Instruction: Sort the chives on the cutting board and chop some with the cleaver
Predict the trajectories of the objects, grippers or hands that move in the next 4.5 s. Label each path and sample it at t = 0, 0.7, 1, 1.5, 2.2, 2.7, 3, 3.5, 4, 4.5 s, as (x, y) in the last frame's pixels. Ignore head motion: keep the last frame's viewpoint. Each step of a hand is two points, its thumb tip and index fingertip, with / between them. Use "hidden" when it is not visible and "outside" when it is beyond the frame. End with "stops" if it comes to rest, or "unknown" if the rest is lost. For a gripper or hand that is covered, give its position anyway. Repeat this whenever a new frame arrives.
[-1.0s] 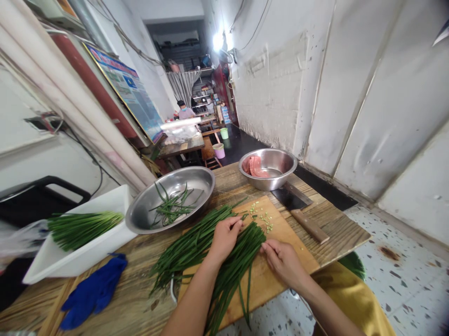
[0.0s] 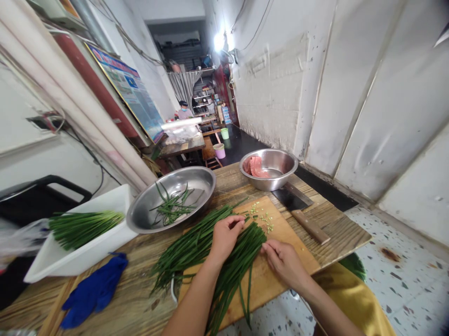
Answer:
skewered bunch of green chives: (238, 263) (238, 263) (237, 263) (237, 263) (223, 274) (207, 269) (217, 262) (220, 266) (229, 261) (235, 260)
thin bamboo skewer: (263, 245) (263, 244) (263, 244) (263, 244) (261, 251) (251, 248) (251, 243) (254, 248) (265, 242) (263, 246)
left hand: (244, 222)/(246, 219) (244, 221)/(246, 221) (245, 222)/(247, 223) (244, 221)/(248, 220) (247, 236)/(230, 247) (231, 225)/(214, 235) (238, 226)/(219, 233) (242, 231)/(231, 237) (235, 215)/(238, 221) (237, 227)/(237, 230)
right hand: (263, 244)/(263, 257) (263, 244)/(263, 257) (263, 243)/(262, 258) (263, 243)/(263, 258) (259, 253)/(261, 268) (252, 255)/(251, 261) (253, 250)/(247, 249) (256, 252)/(251, 257) (264, 245)/(261, 249) (261, 250)/(262, 259)

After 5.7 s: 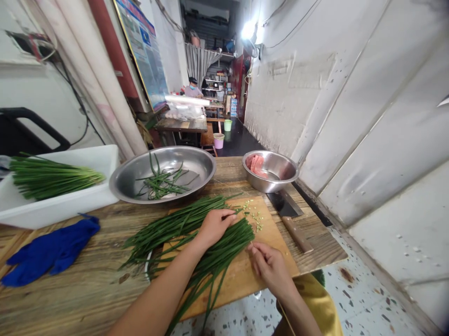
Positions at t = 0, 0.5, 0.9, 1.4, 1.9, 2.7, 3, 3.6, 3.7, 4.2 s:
left hand: (236, 216)/(239, 215) (235, 218)/(239, 220) (235, 218)/(241, 218) (235, 218)/(241, 215) (237, 223)/(245, 220) (227, 215)/(228, 219) (230, 217)/(237, 213) stops

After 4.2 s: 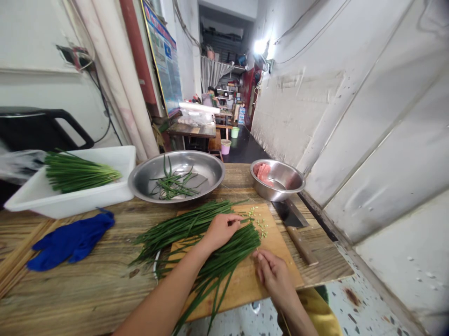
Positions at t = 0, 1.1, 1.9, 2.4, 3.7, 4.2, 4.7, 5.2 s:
left hand: (240, 223)/(245, 220) (236, 225)/(236, 226) (237, 223)/(239, 226) (242, 221)/(246, 222) (242, 218)/(244, 220) (242, 219)/(245, 220) (243, 223)/(247, 224) (248, 222)/(248, 231)

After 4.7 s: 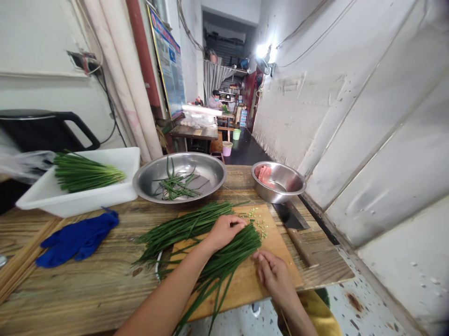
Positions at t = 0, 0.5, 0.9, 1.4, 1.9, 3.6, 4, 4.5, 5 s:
skewered bunch of green chives: (230, 254) (231, 253) (230, 256) (227, 258) (220, 257) (182, 248) (206, 272) stops
thin bamboo skewer: (258, 249) (258, 252) (257, 254) (257, 248) (263, 268) (234, 285) (246, 294) (248, 286) (247, 282)
left hand: (244, 224)/(248, 225) (249, 222)/(249, 231) (250, 227)/(249, 230) (251, 243)/(243, 218) (217, 284)/(219, 252) (168, 264)/(178, 232) (229, 281)/(230, 247) (248, 271)/(246, 243) (248, 271)/(246, 243)
right hand: (259, 254)/(253, 260) (260, 258)/(253, 262) (260, 258)/(253, 267) (260, 254)/(253, 254) (273, 287)/(273, 292) (242, 317)/(239, 329) (249, 320)/(243, 328) (250, 310)/(246, 285) (249, 308)/(240, 282)

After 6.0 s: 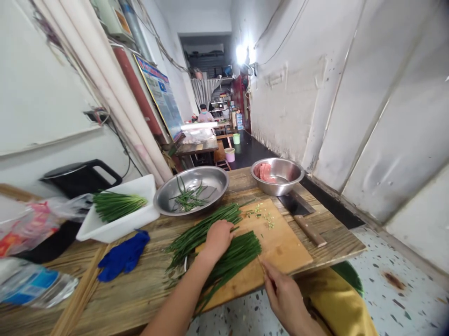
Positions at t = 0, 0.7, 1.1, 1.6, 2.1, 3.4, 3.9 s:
skewered bunch of green chives: (229, 259) (237, 252) stops
thin bamboo skewer: (260, 260) (262, 243) stops
left hand: (233, 233)/(232, 235) (238, 221)/(242, 221) (241, 221)/(245, 221) (240, 220)/(243, 219) (241, 220)/(243, 219) (241, 220)/(244, 219) (234, 223)/(239, 222)
right hand: (268, 276)/(259, 259) (266, 250)/(260, 248) stops

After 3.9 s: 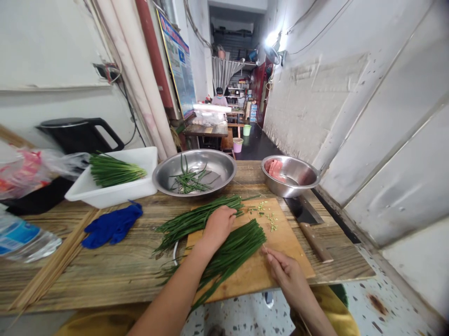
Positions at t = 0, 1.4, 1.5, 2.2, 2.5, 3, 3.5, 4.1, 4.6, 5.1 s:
left hand: (236, 217)/(240, 217) (243, 217)/(248, 220) (243, 217)/(248, 220) (243, 217)/(248, 219) (244, 217)/(248, 217) (248, 221)/(253, 220) (235, 218)/(235, 220) (236, 216)/(238, 217) (244, 217)/(248, 215) (243, 217)/(247, 215)

